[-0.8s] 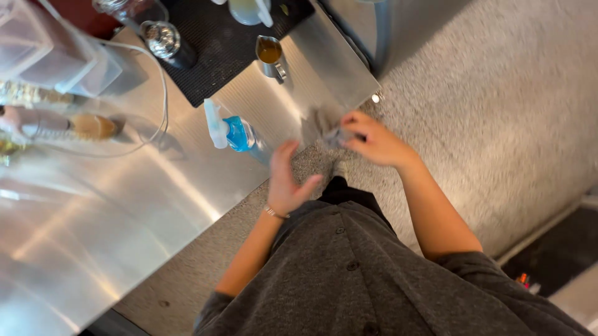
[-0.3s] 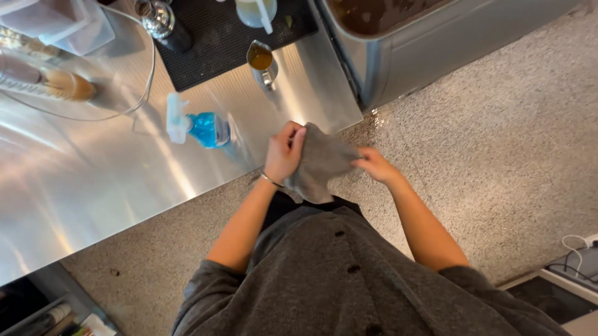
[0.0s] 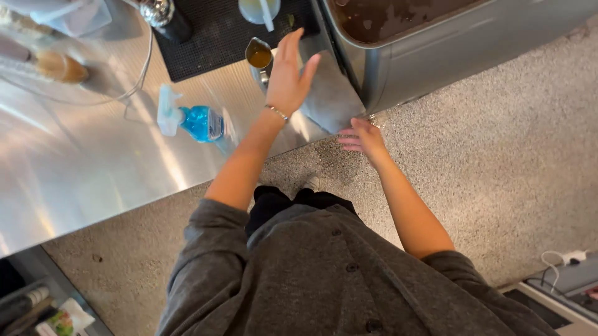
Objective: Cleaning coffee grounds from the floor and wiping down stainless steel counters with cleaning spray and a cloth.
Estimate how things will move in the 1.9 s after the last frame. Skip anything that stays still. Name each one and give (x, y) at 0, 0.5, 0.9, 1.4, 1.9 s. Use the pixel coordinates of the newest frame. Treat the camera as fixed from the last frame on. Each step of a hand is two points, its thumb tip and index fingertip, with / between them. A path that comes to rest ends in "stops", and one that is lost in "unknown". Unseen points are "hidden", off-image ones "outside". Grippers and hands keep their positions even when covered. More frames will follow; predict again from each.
gray cleaning cloth: (331, 95) (317, 94) stops
white power cable: (146, 67) (146, 67) (146, 67) (146, 67) (122, 15)
left hand: (315, 59)/(300, 35) (235, 192)/(233, 198) (48, 143)/(17, 127) (8, 83)/outside outside
right hand: (356, 121)/(348, 123) (284, 177)/(284, 178) (157, 187)/(157, 188) (77, 50)/(81, 54) outside

